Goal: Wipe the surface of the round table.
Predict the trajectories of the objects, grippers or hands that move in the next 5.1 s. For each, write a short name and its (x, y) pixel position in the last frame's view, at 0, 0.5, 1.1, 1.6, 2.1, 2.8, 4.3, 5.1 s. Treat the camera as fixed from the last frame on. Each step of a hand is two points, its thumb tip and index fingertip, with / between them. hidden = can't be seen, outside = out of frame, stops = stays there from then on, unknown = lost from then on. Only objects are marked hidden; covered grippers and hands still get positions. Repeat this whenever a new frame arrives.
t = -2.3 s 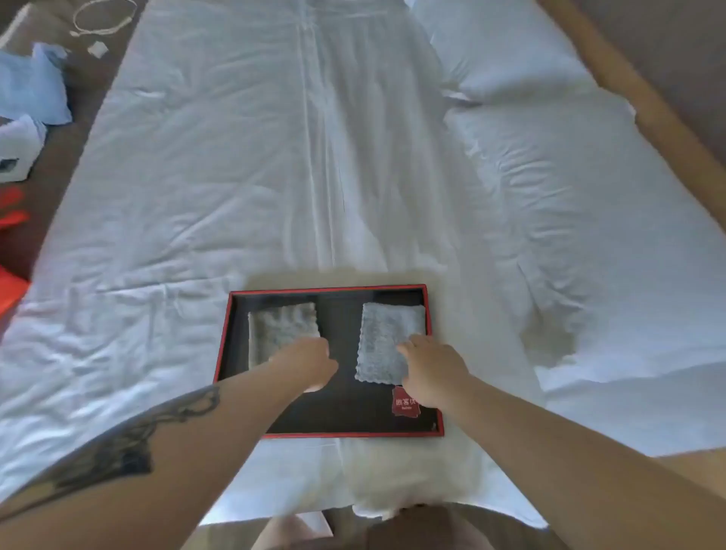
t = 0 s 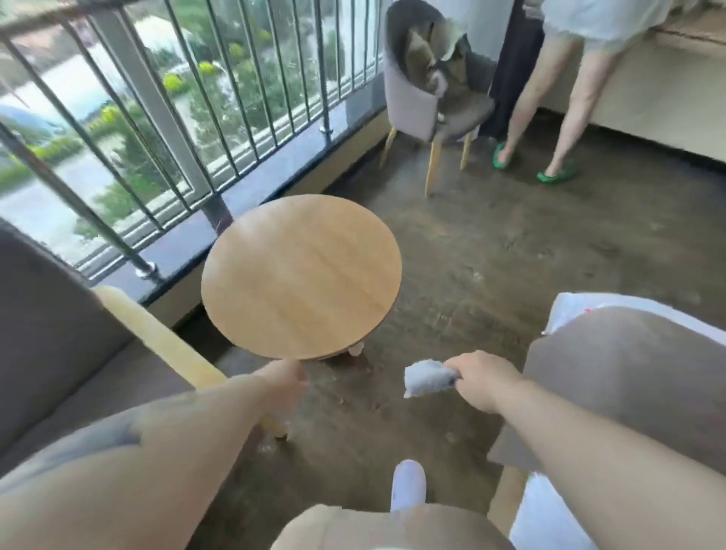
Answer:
gray scalloped cleaning cloth: (429, 378) (368, 291) (372, 227) (415, 229) (367, 238) (363, 258) (327, 216) (322, 217)
left hand: (304, 386)/(303, 397) (258, 358)/(259, 364) (373, 300)/(374, 307) (459, 307)/(461, 306) (389, 250)/(374, 263) (393, 270)/(378, 282) (354, 231)/(352, 251) (339, 217)/(333, 236)
right hand: (460, 378)/(445, 381) (396, 279)/(382, 287) (385, 205)/(365, 223) (418, 209)/(400, 230) (389, 242)/(374, 250) (385, 259)/(366, 261) (345, 212)/(329, 218) (341, 210)/(331, 221)

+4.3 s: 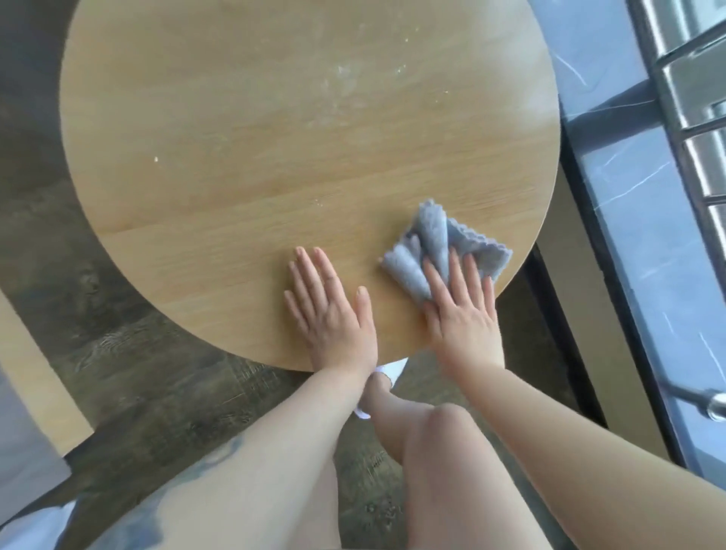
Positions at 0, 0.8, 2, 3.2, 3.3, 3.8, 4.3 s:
gray scalloped cleaning cloth: (442, 252) (449, 241) (503, 120) (496, 2) outside (458, 136) (411, 107)
left hand: (357, 287)/(311, 254) (421, 275)/(380, 237) (444, 209)/(389, 203) (433, 153)/(381, 166) (432, 152)/(382, 164) (444, 183)/(397, 173) (361, 279)/(316, 270)
right hand: (432, 301)/(435, 255) (444, 294)/(430, 258) (484, 174)/(485, 124) (497, 64)/(479, 18) (469, 7)/outside (492, 178)/(451, 160) (420, 160)/(397, 121)

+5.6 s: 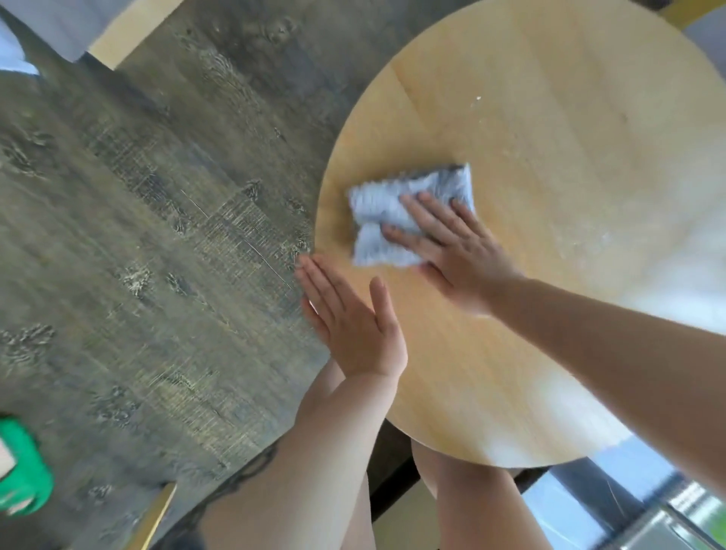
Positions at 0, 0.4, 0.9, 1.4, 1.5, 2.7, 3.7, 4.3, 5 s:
gray scalloped cleaning cloth: (408, 213) (404, 198) (425, 351) (480, 436) (476, 434) (617, 389) (647, 388) (681, 374) (682, 335)
left hand: (374, 278)/(314, 256) (387, 331)/(331, 295) (433, 370)/(385, 328) (442, 397)/(406, 355) (441, 391)/(404, 353) (504, 405)/(483, 363) (499, 378)/(501, 328) (556, 339)/(566, 294) (529, 314)/(522, 273)
right hand: (416, 252)/(391, 213) (394, 253)/(381, 206) (406, 417)/(387, 375) (480, 480)/(459, 457) (450, 471)/(436, 443) (571, 411)/(598, 380) (585, 398)/(633, 367) (628, 388)/(662, 362) (622, 351)/(672, 321)

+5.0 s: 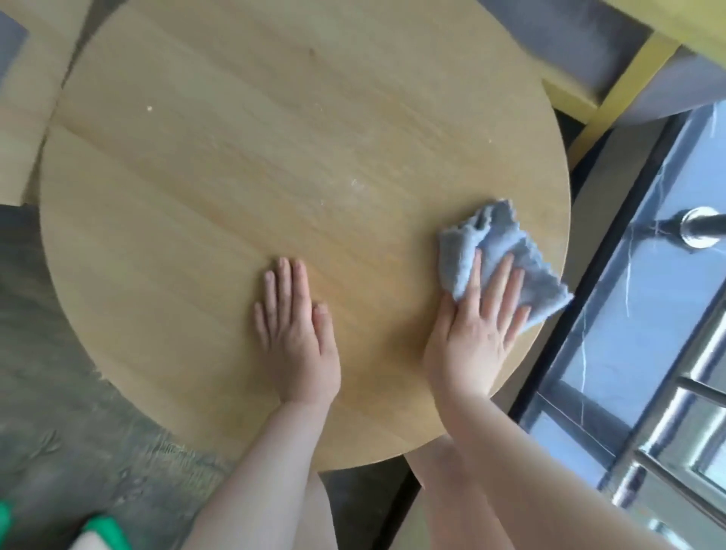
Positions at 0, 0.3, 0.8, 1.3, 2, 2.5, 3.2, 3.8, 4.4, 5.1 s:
gray scalloped cleaning cloth: (499, 261) (499, 257) (275, 250) (441, 227) (495, 175) (407, 124) (210, 277) (217, 374) (229, 400) (125, 314)
left hand: (314, 302)/(293, 262) (300, 295)/(273, 258) (236, 227)/(226, 186) (239, 221)/(219, 174) (375, 177)/(360, 133) (355, 157)/(321, 118) (161, 300)/(139, 254) (134, 378)/(134, 315) (133, 369)/(135, 315) (59, 335)/(87, 276)
right hand: (448, 301)/(480, 250) (447, 289)/(485, 246) (225, 306)/(227, 250) (383, 245)/(424, 209) (438, 207)/(476, 160) (411, 175)/(402, 122) (202, 329)/(185, 282) (183, 415)/(193, 366) (186, 407)/(224, 379) (64, 330)/(106, 298)

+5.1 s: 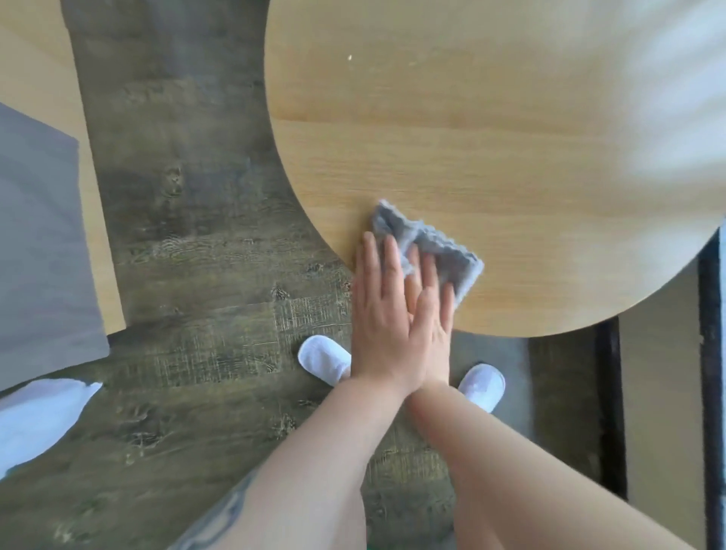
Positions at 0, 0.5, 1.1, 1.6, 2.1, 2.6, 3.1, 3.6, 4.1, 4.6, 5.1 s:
gray scalloped cleaning cloth: (429, 252) (469, 179) (470, 69) (428, 69) (399, 5) (499, 135) (585, 75) (543, 166) (698, 35) (610, 101) outside
left hand: (422, 278)/(382, 236) (394, 242)/(360, 197) (384, 198)/(338, 164) (374, 211)/(335, 173) (372, 186)/(322, 146) (379, 160)/(329, 132) (368, 179)/(327, 146) (384, 165)/(357, 139) (509, 199)/(464, 189) (570, 124)/(512, 110) (546, 63)/(497, 44)
right hand: (382, 302)/(394, 257) (431, 227)/(448, 176) (456, 121)/(450, 68) (375, 121)/(388, 81) (389, 69)/(384, 7) (479, 187)/(468, 136) (575, 130)/(564, 78) (556, 215)/(523, 179) (658, 85)/(658, 48) (652, 128)/(607, 120) outside

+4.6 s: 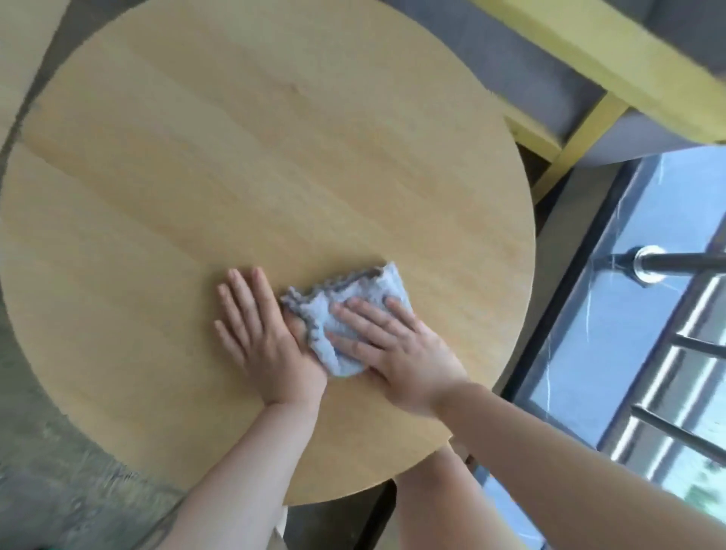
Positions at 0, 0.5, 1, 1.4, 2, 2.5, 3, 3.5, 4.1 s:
gray scalloped cleaning cloth: (349, 318) (505, 177) (317, 186) (231, 190) (145, 77) outside (356, 55) (335, 158) (381, 289)
left hand: (289, 316)/(251, 272) (301, 252)/(267, 210) (303, 251)/(278, 219) (151, 206)/(111, 162) (155, 210)/(112, 172) (153, 209)/(113, 170) (151, 208)/(107, 164) (300, 209)/(279, 149) (319, 200)/(291, 150)
right hand: (364, 365)/(334, 332) (459, 222)/(475, 173) (335, 234)/(300, 194) (256, 228)/(215, 196) (136, 138)/(117, 90) (193, 47)/outside (315, 110)/(326, 70) (356, 201)/(326, 161) (392, 328)/(365, 286)

